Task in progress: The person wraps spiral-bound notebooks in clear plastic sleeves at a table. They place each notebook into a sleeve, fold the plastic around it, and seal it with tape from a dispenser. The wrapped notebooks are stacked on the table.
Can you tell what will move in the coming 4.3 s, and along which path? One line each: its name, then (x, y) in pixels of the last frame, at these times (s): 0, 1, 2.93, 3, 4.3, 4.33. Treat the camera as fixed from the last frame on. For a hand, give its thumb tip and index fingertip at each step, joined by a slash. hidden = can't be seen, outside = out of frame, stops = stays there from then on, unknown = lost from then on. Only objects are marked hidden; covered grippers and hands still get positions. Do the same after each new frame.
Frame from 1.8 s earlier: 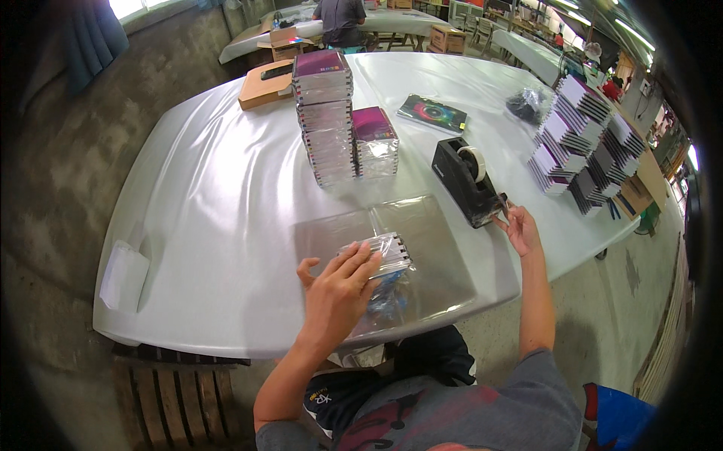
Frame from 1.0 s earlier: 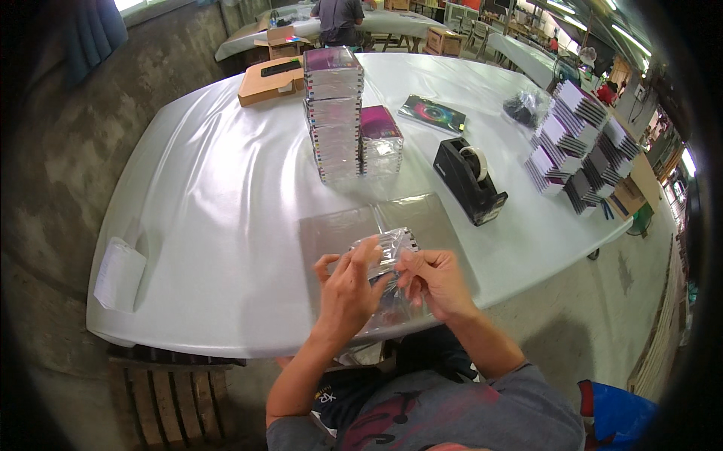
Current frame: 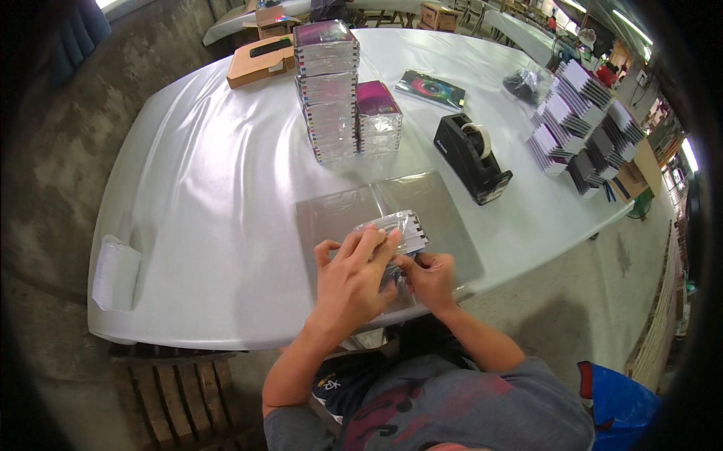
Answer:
plastic-wrapped bundle of spiral notebooks: (391, 244) (402, 218) (401, 256) (401, 256) (397, 253) (397, 251)
left hand: (390, 281)/(396, 237) (393, 227)/(314, 161) (379, 300)/(337, 235) (364, 299)/(329, 249) (372, 296)/(400, 249) (372, 295)/(399, 249)
right hand: (396, 257)/(398, 271) (622, 397)/(606, 448) (477, 245)/(476, 199) (471, 257)/(471, 206) (382, 212)/(372, 205) (381, 206)/(371, 200)

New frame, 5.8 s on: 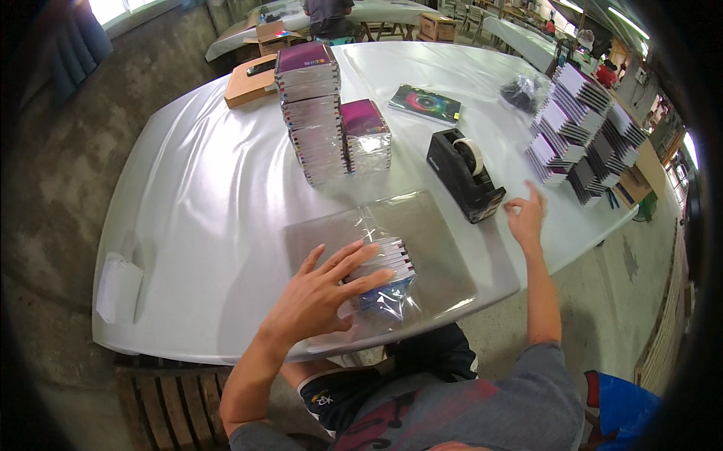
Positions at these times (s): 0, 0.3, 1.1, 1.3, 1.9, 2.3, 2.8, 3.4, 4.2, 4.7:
left hand: (346, 321)/(391, 278) (344, 322)/(390, 277) (375, 303)/(394, 275) (384, 291)/(391, 274) (384, 245)/(375, 231) (369, 249)/(367, 242) (378, 274)/(368, 231) (371, 288)/(384, 268) (370, 290)/(379, 270) (367, 292)/(377, 271)
right hand: (497, 206)/(496, 208) (443, 233)/(428, 192) (401, 281)/(387, 277) (407, 260)/(404, 242) (376, 259)/(392, 191) (381, 249)/(377, 229) (390, 255)/(385, 246) (504, 186)/(508, 176) (509, 185)/(507, 194) (502, 211)/(499, 218)

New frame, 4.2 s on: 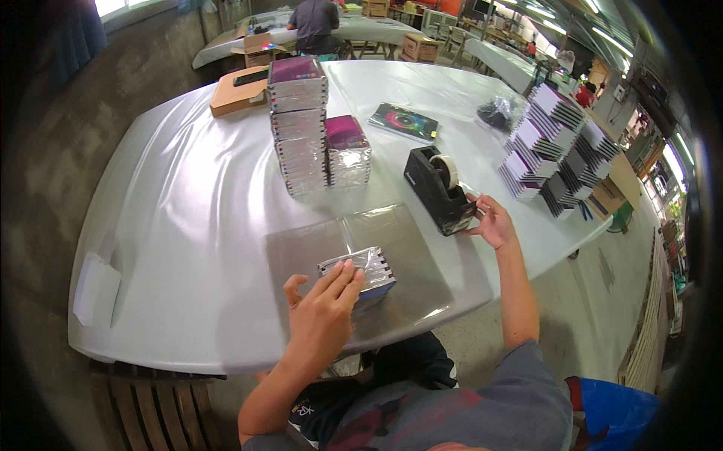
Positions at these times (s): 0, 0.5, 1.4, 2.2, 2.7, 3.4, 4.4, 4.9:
plastic-wrapped bundle of spiral notebooks: (358, 278) (358, 279) (358, 273) (360, 279) (359, 270) (335, 108) (346, 121) (345, 121)
left hand: (350, 295)/(359, 276) (347, 297)/(357, 277) (354, 297)/(341, 250) (353, 315)/(360, 271) (370, 290)/(371, 217) (345, 120)/(362, 99) (369, 144)/(370, 112) (517, 269)/(548, 356)
right hand: (483, 198)/(480, 207) (475, 224)/(473, 230) (369, 275)/(356, 292) (361, 296)/(361, 308) (389, 307)/(405, 320) (390, 318)/(403, 326) (389, 321)/(400, 330) (395, 320)/(404, 329)

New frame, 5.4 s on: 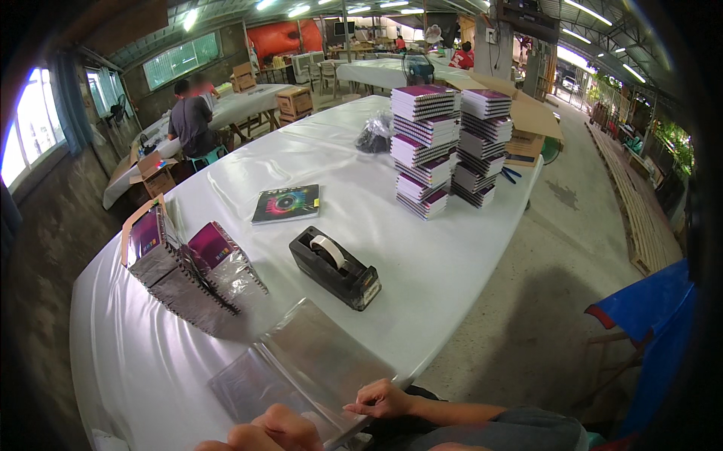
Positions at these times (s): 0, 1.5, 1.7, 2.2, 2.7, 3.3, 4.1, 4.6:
bundle of spiral notebooks with blue and purple covers: (426, 100) (425, 99) (422, 99) (419, 102) (348, 147) (299, 408) (310, 396) (298, 394)
right hand: (348, 410)/(365, 409) (417, 121)/(406, 91) (414, 123)/(401, 88) (413, 124)/(409, 95) (356, 188)/(356, 127) (330, 421)/(290, 379) (325, 416)/(308, 372) (315, 411)/(302, 373)

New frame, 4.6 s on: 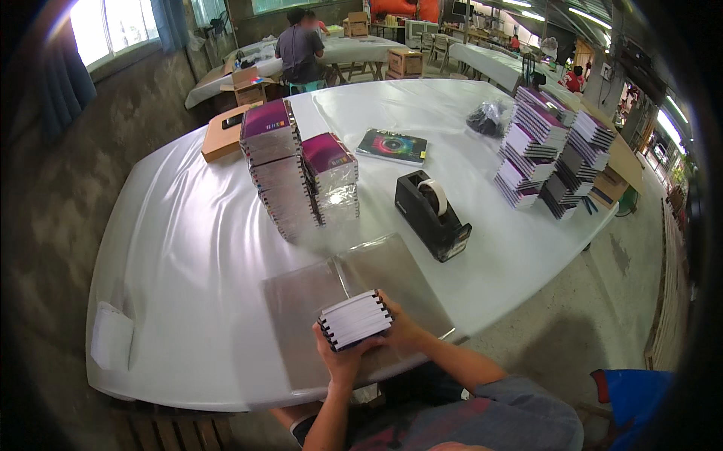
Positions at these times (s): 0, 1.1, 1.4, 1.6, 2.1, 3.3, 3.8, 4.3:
bundle of spiral notebooks with blue and purple covers: (355, 320) (355, 309) (355, 310) (357, 308) (356, 301) (346, 298) (347, 303) (346, 305)
clear plastic wrapping sheet: (356, 304) (356, 304) (348, 316) (341, 320) (332, 325) (350, 308) stops
left hand: (383, 337)/(331, 317) (327, 343)/(297, 331) (328, 343)/(300, 330) (327, 340)/(303, 319) (317, 351)/(292, 308) (374, 328)/(322, 264) (313, 258)/(302, 237) (345, 326)/(344, 294)
right hand: (361, 344)/(368, 300) (350, 325)/(353, 316) (350, 323)/(350, 313) (353, 323)/(353, 313) (352, 312)/(353, 303) (339, 299)/(368, 265) (347, 305)/(363, 262) (348, 307)/(361, 264)

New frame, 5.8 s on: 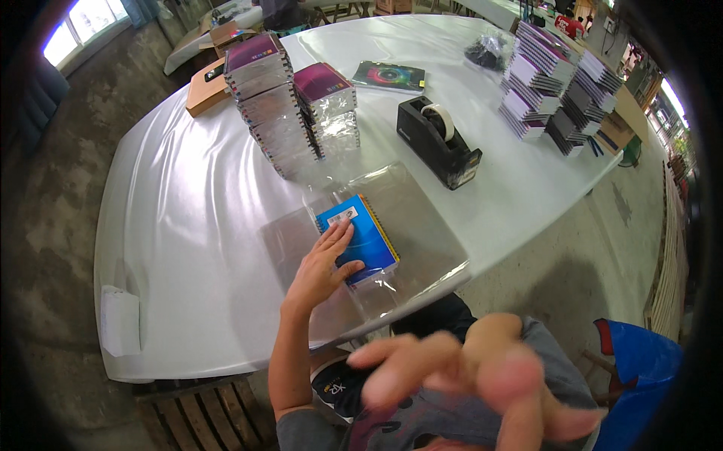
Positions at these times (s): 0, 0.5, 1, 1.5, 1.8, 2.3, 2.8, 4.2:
left hand: (354, 266)/(342, 228) (365, 262)/(351, 222) (363, 261)/(352, 224) (364, 261)/(365, 208) (364, 257)/(366, 201) (366, 258)/(361, 197) (370, 263)/(360, 210) (352, 236)/(343, 216)
right hand: (552, 446)/outside (407, 273)/(425, 239) (407, 261)/(427, 217) (375, 232)/(376, 177) (373, 250)/(376, 192) (361, 182)/(349, 148) (374, 231)/(339, 219) (361, 241)/(298, 199)

